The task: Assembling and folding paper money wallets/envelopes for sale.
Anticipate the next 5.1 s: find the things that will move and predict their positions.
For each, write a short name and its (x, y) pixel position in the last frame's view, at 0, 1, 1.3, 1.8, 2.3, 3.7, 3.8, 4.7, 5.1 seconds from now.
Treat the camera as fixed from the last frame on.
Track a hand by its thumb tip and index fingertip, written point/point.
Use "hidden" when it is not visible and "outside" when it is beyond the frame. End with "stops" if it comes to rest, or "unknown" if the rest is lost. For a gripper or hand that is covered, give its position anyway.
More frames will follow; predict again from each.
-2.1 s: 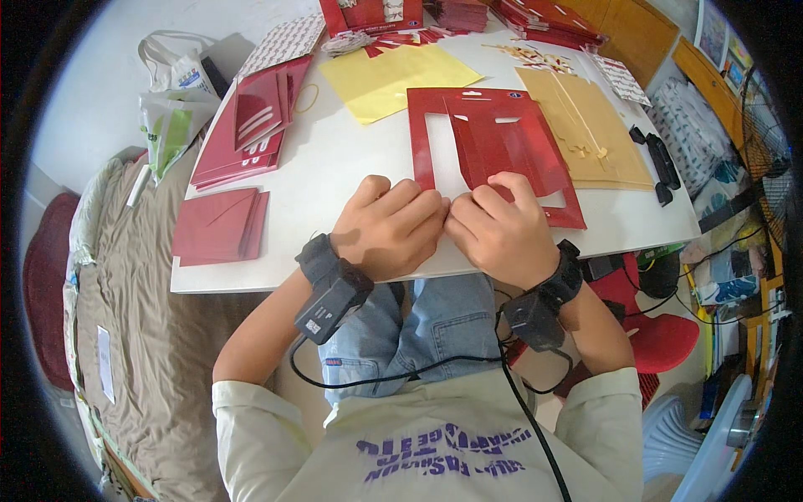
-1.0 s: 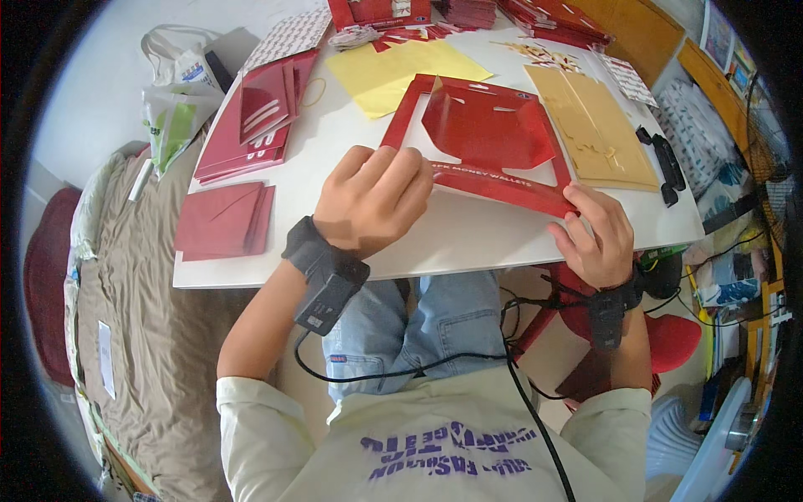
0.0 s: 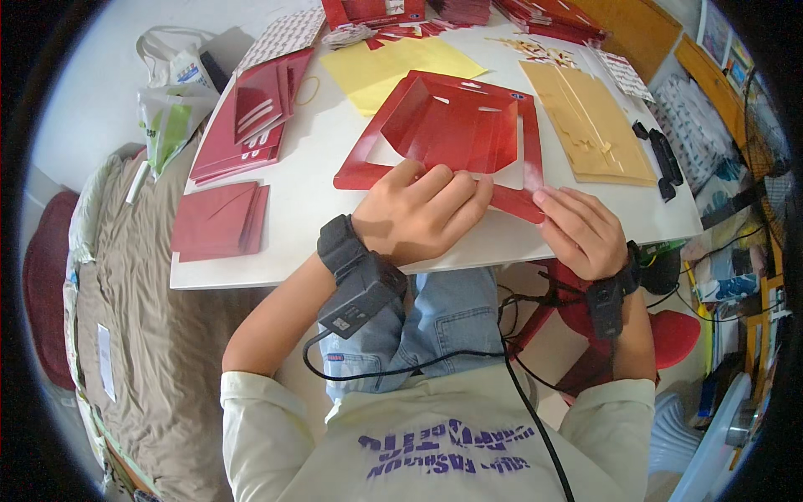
red money wallet package with window: (449, 142) (482, 135) (490, 138) (493, 146) (478, 151) (478, 141) (476, 141) (475, 132) (471, 137)
left hand: (451, 206)/(483, 177) (374, 192)/(372, 183) (364, 189)/(370, 171) (371, 224)/(387, 203) (369, 231)/(378, 221) (399, 207)/(427, 174) (399, 206)/(426, 174) (426, 212)/(441, 178) (423, 214)/(441, 171)
right hand: (547, 229)/(546, 222) (594, 191)/(597, 191) (601, 195)/(604, 196) (603, 195)/(607, 193) (592, 204)/(590, 189) (567, 207)/(578, 189) (563, 209)/(568, 192) (565, 200)/(565, 189) (554, 206)/(553, 198)

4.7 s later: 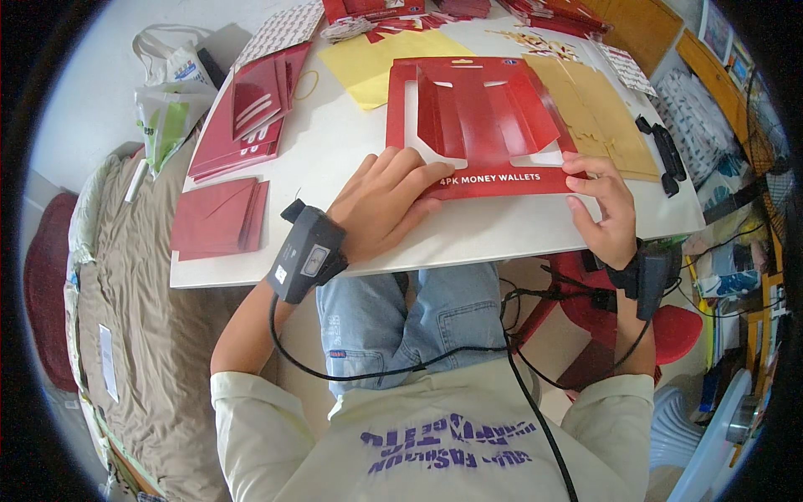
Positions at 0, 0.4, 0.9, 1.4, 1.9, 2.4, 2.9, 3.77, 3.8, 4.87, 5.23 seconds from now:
red money wallet package with window: (478, 124) (474, 129) (485, 131) (500, 122) (508, 73) (490, 100) (469, 192) (469, 256) (470, 255) (473, 262) (466, 239)
left hand: (429, 206)/(443, 171) (425, 208)/(443, 164) (416, 199)/(441, 184) (400, 175)/(442, 148) (355, 94)/(416, 40) (350, 33)/outside (376, 72)/(375, 55) (410, 164)/(391, 154) (411, 164)/(391, 154) (416, 160)/(394, 156) (419, 137)/(391, 132)
right hand: (569, 194)/(570, 182) (557, 200)/(557, 192) (597, 176)/(598, 172) (612, 159)/(614, 145) (646, 92)/(647, 64) (689, 25)/outside (573, 61)/(563, 57) (470, 144)/(480, 138) (470, 144)/(480, 138) (462, 143)/(479, 139) (464, 130)/(485, 123)

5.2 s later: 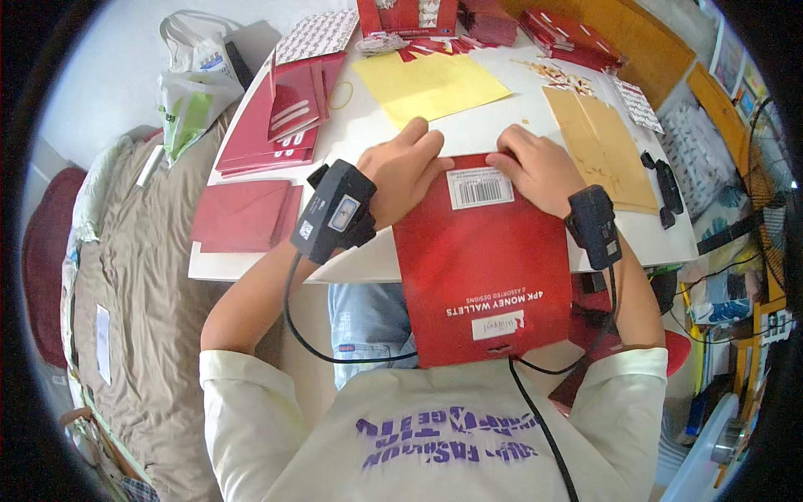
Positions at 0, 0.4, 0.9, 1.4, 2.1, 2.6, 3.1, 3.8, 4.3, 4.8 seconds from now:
red money wallet package with window: (482, 256) (489, 176) (508, 133) (460, 170) (446, 189) stops
left hand: (449, 161)/(424, 154) (455, 62)/(453, 39) (442, 169)/(492, 129) (428, 245)/(462, 226) (422, 279)/(440, 268) (425, 289)/(441, 274) (425, 289)/(444, 273) (427, 288)/(438, 274) (430, 277)/(431, 271) (428, 278)/(433, 270)
right hand: (488, 158)/(505, 153) (557, 61)/(574, 41) (544, 134)/(567, 128) (505, 227)/(525, 237) (511, 121)/(514, 122) (500, 100)/(492, 98) (495, 101)/(490, 98) stops

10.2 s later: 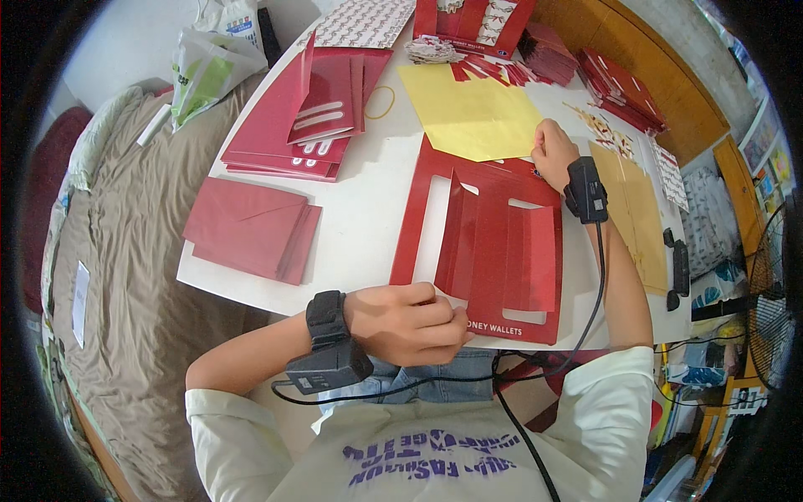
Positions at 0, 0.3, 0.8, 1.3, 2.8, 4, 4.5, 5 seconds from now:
red money wallet package with window: (482, 238) (484, 239) (485, 237) (485, 235) (530, 232) (531, 230) stops
left hand: (445, 336)/(460, 331) (446, 339)/(461, 332) (452, 335)/(458, 325) (452, 331)/(452, 324) (493, 290)/(538, 273) (489, 287)/(537, 269) (489, 292)/(545, 271) (487, 293)/(547, 271)
right hand: (537, 146)/(539, 138) (539, 143)/(536, 135) (540, 144)/(540, 141) (545, 146)/(546, 144) (567, 285)/(590, 279) (562, 273)/(581, 269) stops

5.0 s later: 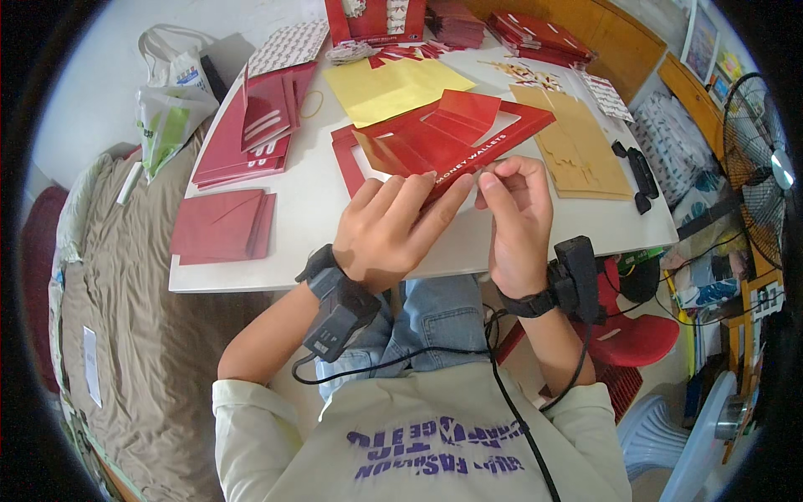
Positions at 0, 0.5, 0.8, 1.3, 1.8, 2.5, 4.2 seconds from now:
red money wallet package with window: (435, 144) (437, 142) (437, 143) (435, 140) (444, 128) hidden (435, 172)
left hand: (419, 217)/(460, 176) (419, 215)/(462, 173) (416, 214)/(459, 173) (408, 209)/(450, 169) (404, 204)/(450, 160) unknown
right hand: (482, 174)/(498, 166) (481, 174)/(496, 164) (479, 174)/(495, 166) (477, 173)/(491, 160) (477, 173)/(482, 155) (475, 176)/(467, 162) (470, 236)/(466, 229)

